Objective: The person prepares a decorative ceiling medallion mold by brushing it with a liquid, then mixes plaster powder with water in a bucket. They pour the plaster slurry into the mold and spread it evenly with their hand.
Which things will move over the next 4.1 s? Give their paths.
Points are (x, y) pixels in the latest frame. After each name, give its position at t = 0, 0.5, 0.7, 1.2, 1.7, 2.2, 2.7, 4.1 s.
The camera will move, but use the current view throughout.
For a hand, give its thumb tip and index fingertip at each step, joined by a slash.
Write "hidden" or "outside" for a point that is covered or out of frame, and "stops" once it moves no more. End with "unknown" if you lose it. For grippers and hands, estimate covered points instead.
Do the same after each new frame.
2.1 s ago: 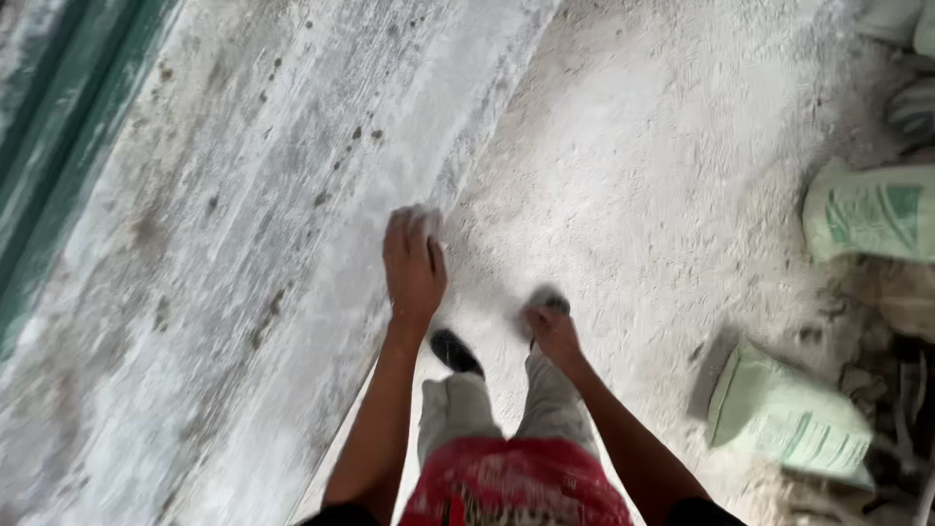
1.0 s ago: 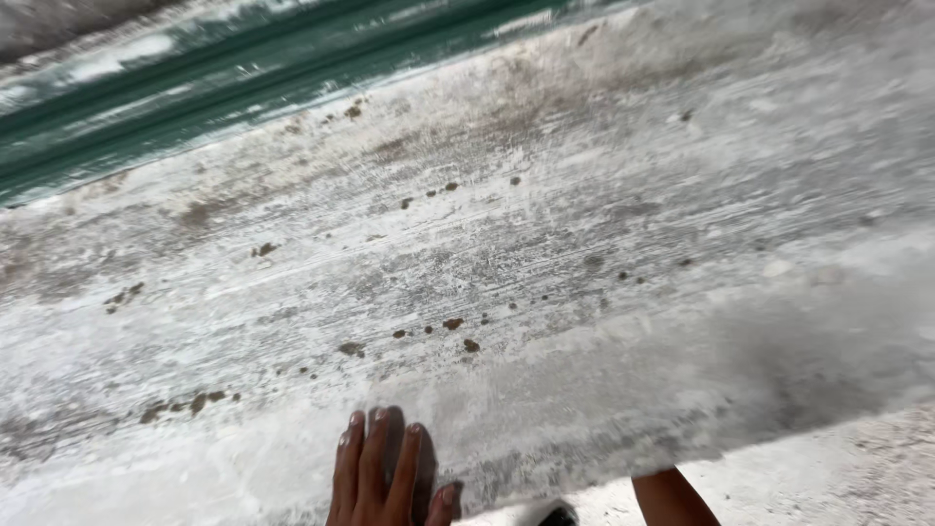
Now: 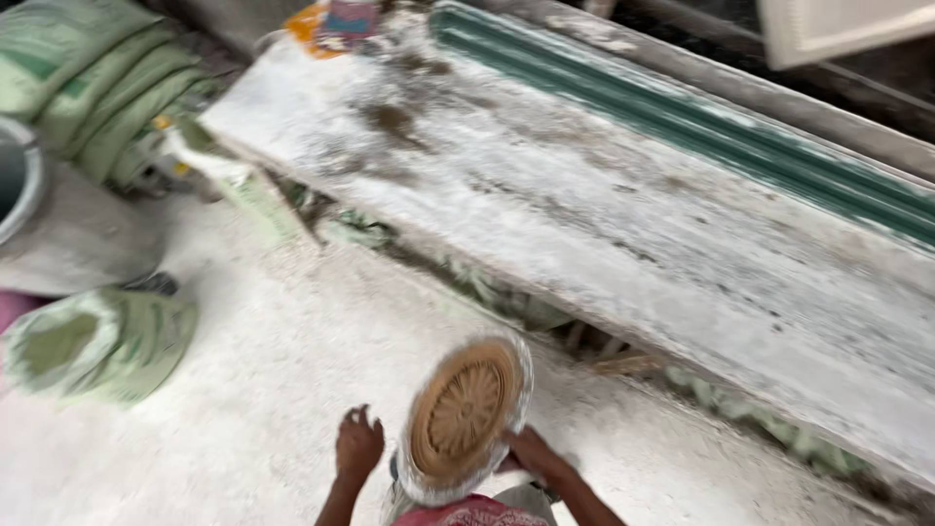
round brown ceiling medallion mold: (465, 415) (355, 248) (373, 178) (395, 147) stops
wide wooden-handled paintbrush: hidden hidden outside outside outside (381, 3) outside outside
left hand: (384, 413)/(366, 396) (258, 266)/(276, 271) (285, 186)/(290, 191) (329, 142)/(326, 153) (338, 118)/(332, 124) (391, 1)/(377, 13) (369, 5)/outside outside
right hand: (491, 421)/(480, 429) (450, 286)/(447, 278) (455, 223)/(449, 230) (455, 228)/(455, 259) (467, 255)/(482, 287) (410, 200)/(410, 212) (362, 145)/(364, 155) (470, 255)/(478, 270)

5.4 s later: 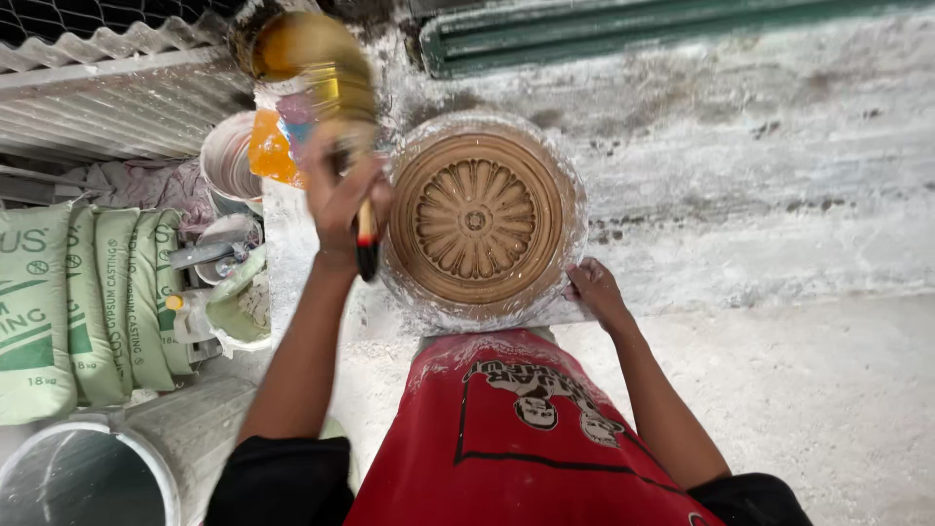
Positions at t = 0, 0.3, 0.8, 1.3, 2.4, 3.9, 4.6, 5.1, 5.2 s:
wide wooden-handled paintbrush: (351, 153) (307, 166) (432, 152) (537, 256) (421, 199) (506, 224) (501, 248) (440, 219) (471, 275)
left hand: (369, 167)/(366, 156) (305, 183)/(286, 152) (438, 169)/(432, 150) (552, 272)/(550, 258) (424, 215)/(431, 188) (526, 199)/(529, 202) (499, 242)/(506, 228) (465, 242)/(458, 215) (460, 279)/(469, 261)
right hand: (568, 262)/(570, 270) (579, 250)/(581, 267) (579, 241)/(586, 243) (582, 249)/(578, 260) (585, 251)/(584, 264) (588, 255)/(592, 271) (599, 261)/(596, 272) stops

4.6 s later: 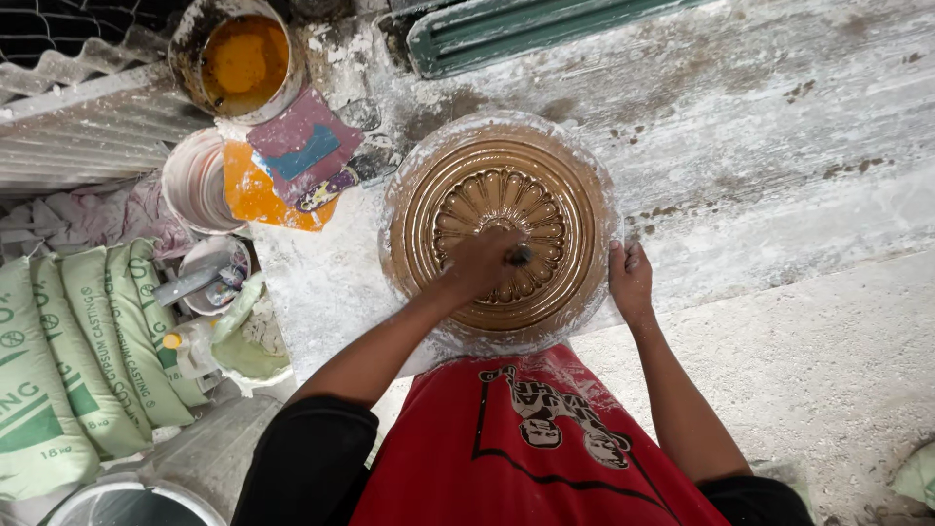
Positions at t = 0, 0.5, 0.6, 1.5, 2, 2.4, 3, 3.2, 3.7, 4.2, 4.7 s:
wide wooden-handled paintbrush: (516, 254) (444, 233) (486, 286) (457, 191) (552, 317) (557, 204) (460, 320) (507, 326) (539, 207) (550, 275) (446, 235)
left hand: (511, 245)/(517, 230) (475, 251)/(461, 222) (473, 290)/(480, 268) (449, 195)/(448, 173) (550, 333)/(548, 317) (574, 179)/(570, 157) (454, 309)/(464, 290) (522, 338)/(527, 313) (553, 189)/(564, 172) (567, 284)/(568, 271) (434, 248)/(435, 229)

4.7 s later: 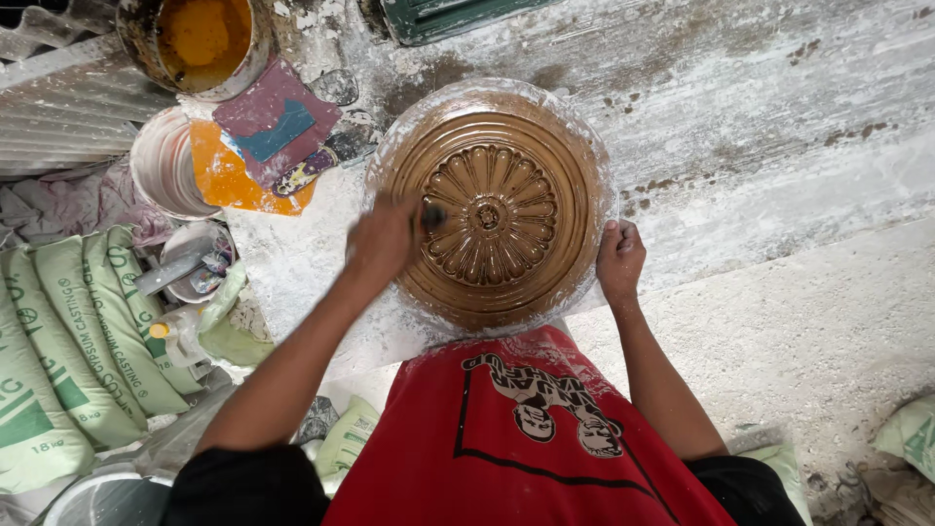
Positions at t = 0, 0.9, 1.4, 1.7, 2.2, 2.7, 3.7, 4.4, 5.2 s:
wide wooden-handled paintbrush: (428, 215) (400, 175) (395, 231) (241, 45) outside outside stops
plaster-coated mixing bucket: (168, 164) (168, 164) (168, 164) (168, 164) (168, 164) (168, 164) (138, 216) (124, 297) (346, 249)
small gray rectangular scraper: hidden hidden hidden hidden (209, 178) (209, 178) (157, 225) (174, 269) hidden
left hand: (417, 228)/(417, 208) (412, 182)/(410, 154) (423, 232)/(418, 234) (252, 50)/(248, 39) outside/(195, 4) (250, 286)/(248, 275) (206, 268)/(206, 266) (164, 350)/(175, 356) (314, 331)/(319, 311)
right hand: (612, 222)/(605, 227) (620, 218)/(610, 226) (636, 208)/(626, 213) (631, 185)/(642, 177) (512, 179)/(503, 179) (400, 275)/(410, 283) (256, 281)/(249, 272) (246, 300)/(248, 286) (521, 298)/(515, 227)

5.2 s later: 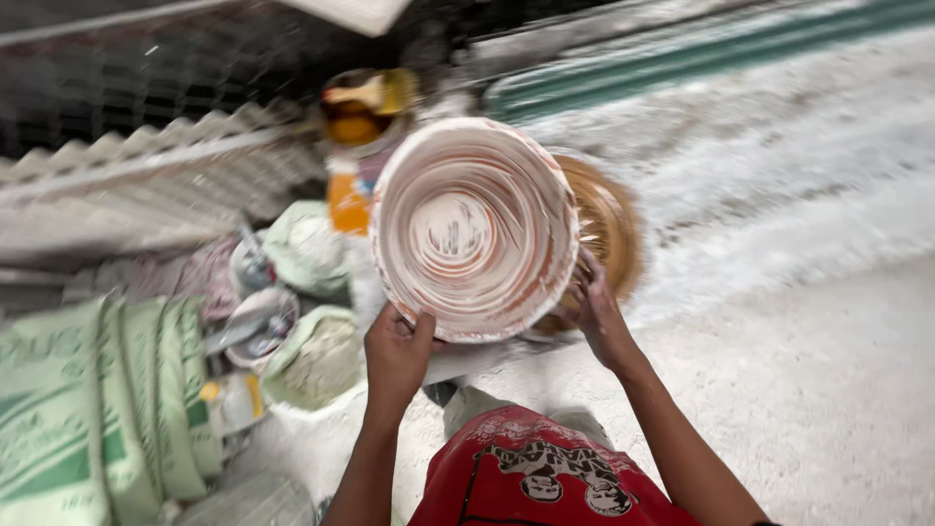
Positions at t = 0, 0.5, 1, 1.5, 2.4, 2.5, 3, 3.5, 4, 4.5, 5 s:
plaster-coated mixing bucket: (473, 231) (913, 374) outside outside outside outside outside outside outside outside outside
left hand: (429, 311)/(431, 299) (827, 379)/(805, 374) outside outside outside outside outside outside outside outside outside
right hand: (598, 284)/(580, 248) (888, 446)/(897, 429) outside outside outside outside outside outside outside outside outside

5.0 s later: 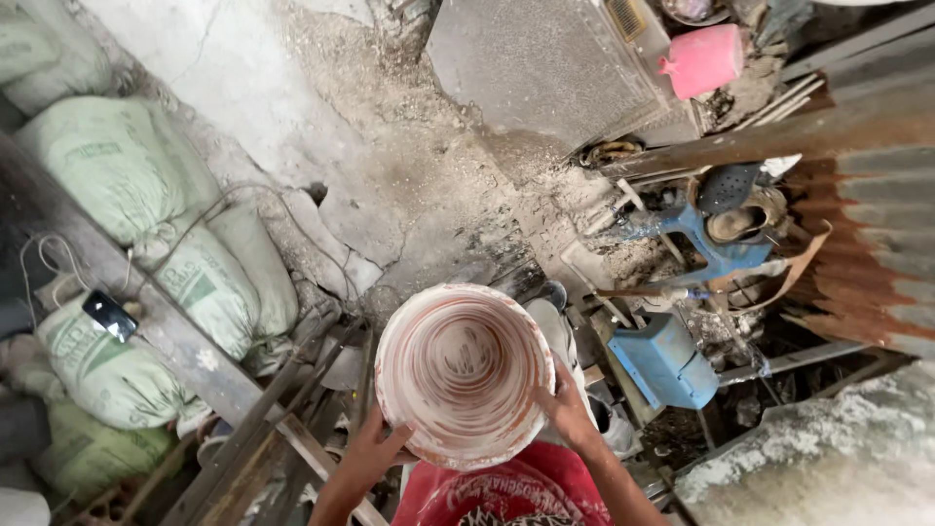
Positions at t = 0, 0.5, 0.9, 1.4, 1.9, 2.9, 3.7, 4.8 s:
plaster-coated mixing bucket: (465, 376) (468, 231) (460, 197) (483, 200) stops
pink plastic water dipper: (706, 60) (706, 60) (706, 60) (706, 60) (706, 60) (599, 221) stops
left hand: (408, 423)/(401, 392) (481, 283)/(471, 272) (473, 227)/(459, 234) (581, 151)/(575, 131) (646, 83)/(670, 75) (576, 243)/(570, 238) (577, 239)/(568, 249) (576, 241)/(566, 244)
right hand: (530, 387)/(536, 346) (587, 265)/(589, 254) (568, 256)/(563, 244) (598, 256)/(593, 244) (615, 247)/(612, 239) (619, 222)/(625, 219) (625, 222)/(629, 219) (632, 234)/(631, 220)

